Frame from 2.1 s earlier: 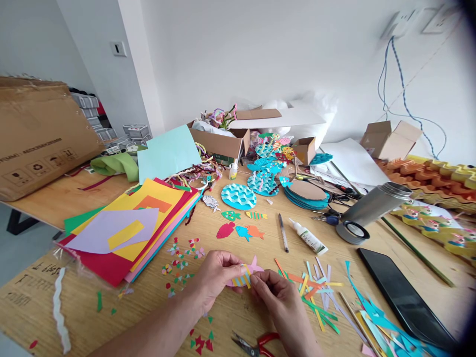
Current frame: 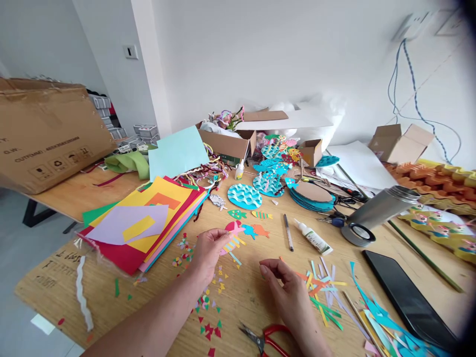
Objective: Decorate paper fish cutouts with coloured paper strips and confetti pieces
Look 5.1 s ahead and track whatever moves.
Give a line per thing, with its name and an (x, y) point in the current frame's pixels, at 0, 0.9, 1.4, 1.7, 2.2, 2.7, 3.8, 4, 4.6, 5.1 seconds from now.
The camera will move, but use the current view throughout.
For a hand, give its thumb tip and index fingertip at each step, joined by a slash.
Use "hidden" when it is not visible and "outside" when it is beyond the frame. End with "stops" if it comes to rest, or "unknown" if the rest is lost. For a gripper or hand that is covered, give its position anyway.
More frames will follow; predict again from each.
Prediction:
pink striped paper fish: (231, 241) (225, 237) (225, 238) (225, 238) (226, 238) (249, 272) (246, 266) (245, 262) (245, 263) (244, 257)
light blue paper strip: (234, 258) (234, 258) (234, 258) (240, 259) (250, 261) (264, 264) (268, 261) (270, 265) (265, 260) (264, 251)
left hand: (236, 233)/(234, 237) (230, 228)/(228, 234) (230, 229)/(229, 233) (231, 230)/(228, 232) (231, 230)/(229, 233) (255, 264)/(254, 264) (249, 256)/(249, 258) (247, 252)/(247, 253) (250, 254)/(248, 253) (253, 248)/(250, 252)
right hand: (260, 266)/(259, 269) (239, 253)/(234, 256) (244, 250)/(240, 254) (240, 256)/(233, 257) (239, 257)/(236, 260) (273, 255)/(273, 261) (273, 260)/(269, 265) (276, 257)/(274, 262) (271, 258)/(269, 262) (273, 259)/(271, 263)

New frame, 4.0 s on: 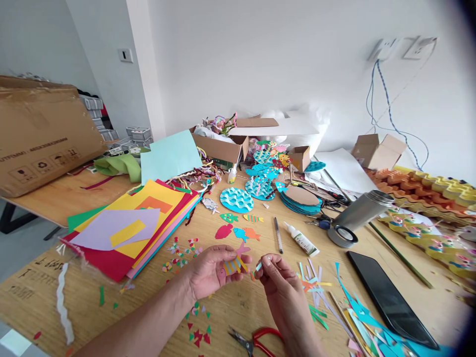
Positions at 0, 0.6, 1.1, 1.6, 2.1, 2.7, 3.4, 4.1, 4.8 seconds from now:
light blue paper strip: (259, 267) (254, 262) (253, 254) (246, 258) stops
left hand: (237, 254)/(237, 256) (240, 256)/(238, 256) (243, 250)/(241, 255) (247, 256)/(245, 259) (246, 256)/(242, 259) stops
right hand: (265, 259)/(263, 264) (260, 260)/(259, 264) (262, 261)/(261, 265) (253, 264)/(251, 269) (250, 266)/(249, 270) stops

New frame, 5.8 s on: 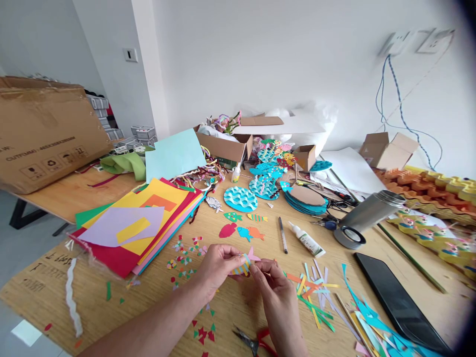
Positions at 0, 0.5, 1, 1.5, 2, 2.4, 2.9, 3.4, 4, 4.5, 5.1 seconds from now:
right hand: (252, 266)/(251, 270) (253, 266)/(252, 271) (251, 265)/(250, 270) (252, 265)/(251, 272) (251, 264)/(247, 270) (248, 267)/(245, 273) (250, 267)/(247, 275) (248, 268)/(245, 272) (247, 269)/(244, 274) (246, 268)/(245, 278) (249, 266)/(248, 275)

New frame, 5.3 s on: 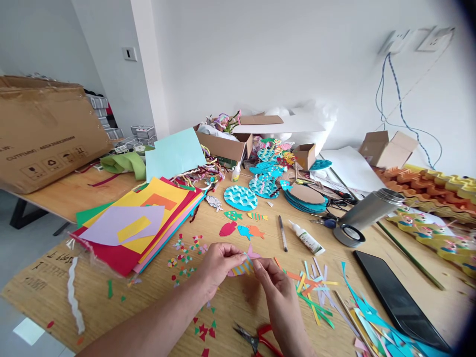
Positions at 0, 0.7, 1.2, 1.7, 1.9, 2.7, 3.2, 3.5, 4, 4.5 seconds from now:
pink striped paper fish: (242, 266) (241, 266) (241, 270) (241, 270) (241, 271) (254, 257) stops
light blue paper strip: (248, 259) (247, 259) (248, 260) (250, 263) (250, 264) (262, 258) (262, 259) (260, 260) hidden hidden
left hand: (252, 254)/(247, 260) (251, 255)/(246, 262) (252, 259)/(248, 264) (252, 258)/(248, 263) (253, 258)/(249, 262) (259, 265)/(252, 273) (259, 263)/(253, 268) (254, 257)/(248, 266) (243, 239)/(245, 249) (242, 245)/(242, 246)
right hand: (254, 261)/(249, 268) (251, 263)/(249, 271) (248, 265)/(246, 270) (248, 266)/(246, 270) (248, 266)/(245, 272) (257, 262)/(251, 266) (254, 263)/(249, 264) (252, 262)/(248, 266) (263, 262)/(261, 258) (263, 264)/(259, 260)

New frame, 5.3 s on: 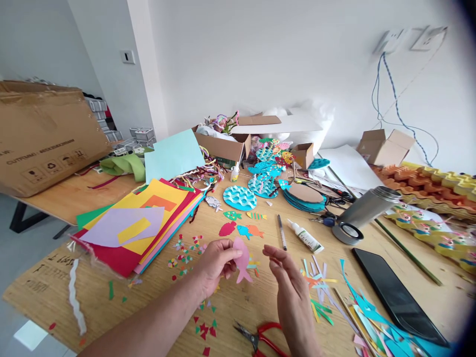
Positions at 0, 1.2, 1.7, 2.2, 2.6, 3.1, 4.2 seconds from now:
pink striped paper fish: (241, 257) (255, 268) (256, 277) (238, 242) (234, 243) (234, 245) (234, 247)
red-handled scissors: (257, 337) hidden hidden (315, 290) (262, 276) (250, 279) (247, 278)
left hand: (243, 252)/(239, 257) (245, 267)/(256, 268) (243, 272)/(258, 275) (243, 248)/(242, 246) (242, 247)/(237, 244) stops

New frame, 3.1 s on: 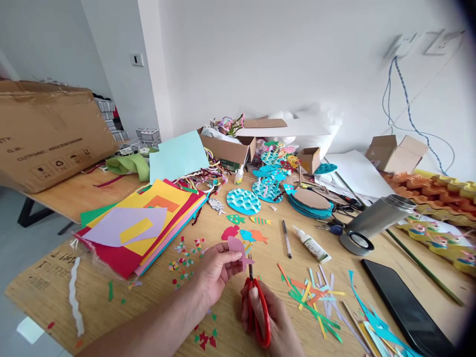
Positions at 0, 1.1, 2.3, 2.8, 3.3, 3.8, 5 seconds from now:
left hand: (245, 254)/(240, 248) (245, 256)/(239, 249) (244, 259)/(239, 251) (244, 259)/(240, 251) (245, 260)/(240, 252) (245, 261)/(239, 253) (247, 264)/(242, 255)

